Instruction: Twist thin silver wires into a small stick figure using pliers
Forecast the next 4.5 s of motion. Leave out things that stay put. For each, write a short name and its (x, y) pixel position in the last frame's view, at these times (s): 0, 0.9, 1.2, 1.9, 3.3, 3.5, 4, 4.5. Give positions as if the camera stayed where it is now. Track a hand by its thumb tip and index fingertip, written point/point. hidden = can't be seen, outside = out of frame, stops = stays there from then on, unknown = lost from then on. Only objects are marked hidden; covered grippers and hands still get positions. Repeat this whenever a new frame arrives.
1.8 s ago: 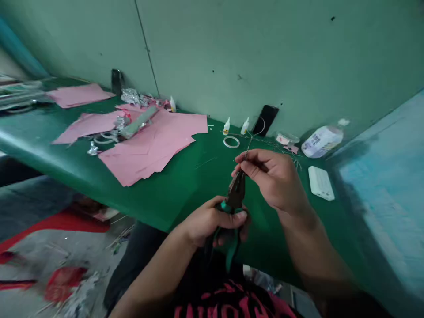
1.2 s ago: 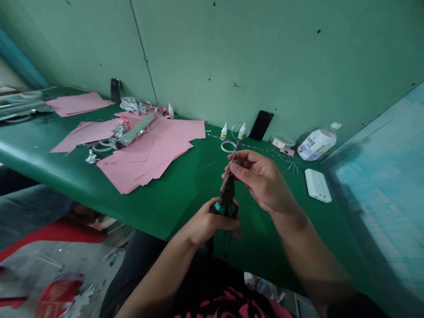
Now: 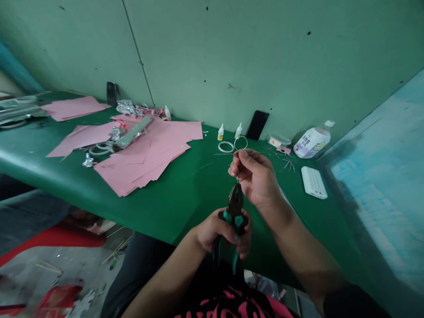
pliers with green and black handles: (232, 219) (231, 225) (234, 216) (209, 193) (211, 191) (210, 193) stops
silver wire stick figure: (238, 155) (237, 160) (240, 156) (236, 156) (225, 160) (227, 160) (230, 159) (237, 153)
left hand: (236, 244)/(247, 229) (230, 254)/(243, 242) (245, 239)/(250, 221) (220, 172)/(217, 173) (228, 177)/(218, 178) (220, 175)/(215, 178) (222, 196)/(217, 186) (218, 194)/(216, 184)
right hand: (240, 150)/(238, 156) (235, 153)/(236, 160) (239, 149)/(238, 154) (240, 148)/(233, 152) (225, 157)/(222, 156) (226, 157)/(225, 156) (230, 154)/(228, 155) (236, 151)/(236, 153)

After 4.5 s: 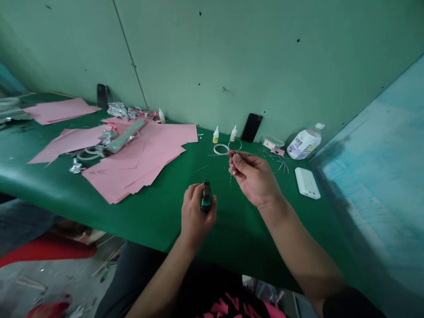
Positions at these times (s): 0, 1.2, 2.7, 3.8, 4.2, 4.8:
pliers with green and black handles: (206, 201) (262, 255) (239, 271) (218, 241) (211, 201) (214, 192)
silver wire stick figure: (233, 157) (258, 167) (246, 171) (240, 158) (252, 155) (264, 147)
left hand: (214, 199)/(212, 189) (265, 255)/(261, 238) (257, 237)/(251, 231) (232, 217)/(226, 211) (224, 184)/(214, 186) (209, 171)/(206, 166)
right hand: (232, 156)/(232, 157) (260, 162)/(251, 164) (251, 166)/(249, 163) (239, 150)/(240, 153) (251, 145)/(252, 146) (266, 139)/(266, 140)

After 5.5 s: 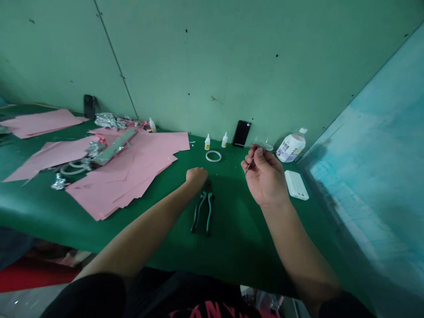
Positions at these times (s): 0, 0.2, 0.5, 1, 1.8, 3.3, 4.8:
pliers with green and black handles: (204, 207) (204, 207) (204, 207) (204, 207) (204, 207) (204, 207) (193, 206)
silver wire stick figure: (254, 156) (254, 156) (252, 157) (242, 170) (239, 169) (139, 168) (162, 182)
left hand: (206, 180)/(203, 175) (210, 176)/(207, 171) (212, 169)/(214, 173) (237, 197)/(236, 199) (219, 194)/(217, 193) (158, 173)/(161, 182) (180, 190)/(179, 200)
right hand: (255, 148)/(256, 150) (254, 149)/(255, 150) (254, 150)/(253, 151) (244, 159)/(245, 163) (239, 160)/(240, 162) (184, 229)/(192, 220) (183, 213)/(183, 214)

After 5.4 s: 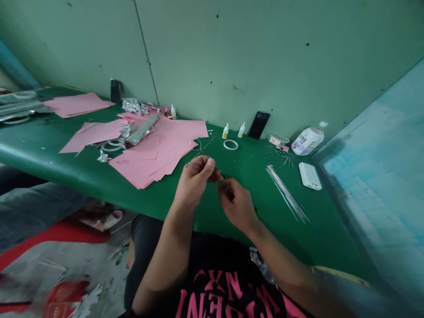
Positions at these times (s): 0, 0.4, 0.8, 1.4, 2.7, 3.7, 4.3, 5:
pliers with green and black handles: (223, 179) (227, 185) (233, 188) (242, 196) (243, 211) hidden (249, 218) (249, 217)
silver wire stick figure: (202, 153) (206, 155) (202, 153) (190, 151) (206, 155) (209, 160) (212, 160) (217, 159)
short thin silver wire: hidden (213, 195) hidden hidden hidden (222, 196) (226, 203) (226, 201)
left hand: (216, 159)/(215, 168) (217, 161)/(214, 172) (217, 159)/(213, 169) (206, 155)/(205, 163) (222, 161)/(221, 170) (226, 166)/(219, 176) (227, 170)/(219, 179) (229, 165)/(220, 177)
right hand: (219, 190)/(220, 192) (225, 189)/(224, 199) (228, 191)/(237, 180) (242, 204)/(246, 211) (250, 235)/(236, 218) unknown

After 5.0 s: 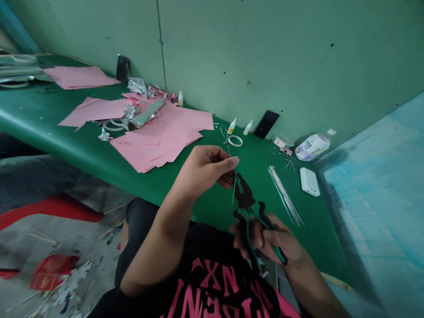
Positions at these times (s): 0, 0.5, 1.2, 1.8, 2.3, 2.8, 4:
pliers with green and black handles: (251, 213) (252, 213) (252, 214) (254, 214) (255, 213) (247, 214) (257, 202)
silver wire stick figure: (229, 150) (229, 149) (226, 149) (226, 148) (202, 139) (231, 141) (217, 144)
left hand: (241, 158)/(229, 168) (242, 158)/(231, 168) (240, 160)/(228, 170) (239, 158)/(230, 168) (226, 145)/(222, 155) (240, 152)/(238, 157) (238, 155)/(232, 163)
right hand: (269, 234)/(260, 245) (270, 232)/(259, 241) (270, 231)/(267, 249) (271, 234)/(260, 241) (262, 239)/(250, 220) (263, 239)/(249, 224) (259, 225)/(256, 208)

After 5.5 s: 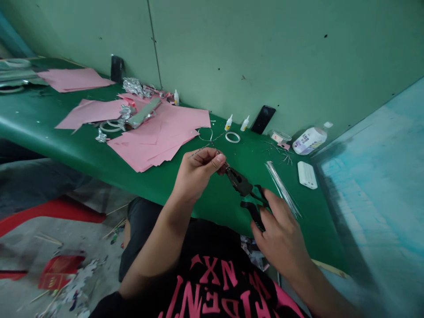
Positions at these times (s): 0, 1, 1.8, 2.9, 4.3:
pliers with green and black handles: (250, 195) (242, 202) (245, 208) (247, 212) (248, 212)
silver wire stick figure: (212, 145) (200, 138) (222, 142) (225, 148) (227, 150)
short thin silver wire: hidden hidden hidden (227, 192) (233, 202)
left hand: (226, 156)/(223, 164) (223, 144)/(219, 153) (235, 152)/(230, 162) (237, 158)/(227, 167) (237, 160)/(228, 170)
right hand: (256, 216)/(253, 212) (245, 229)/(231, 204) (254, 236)/(241, 209) (264, 237)/(248, 228) (267, 246)/(253, 233)

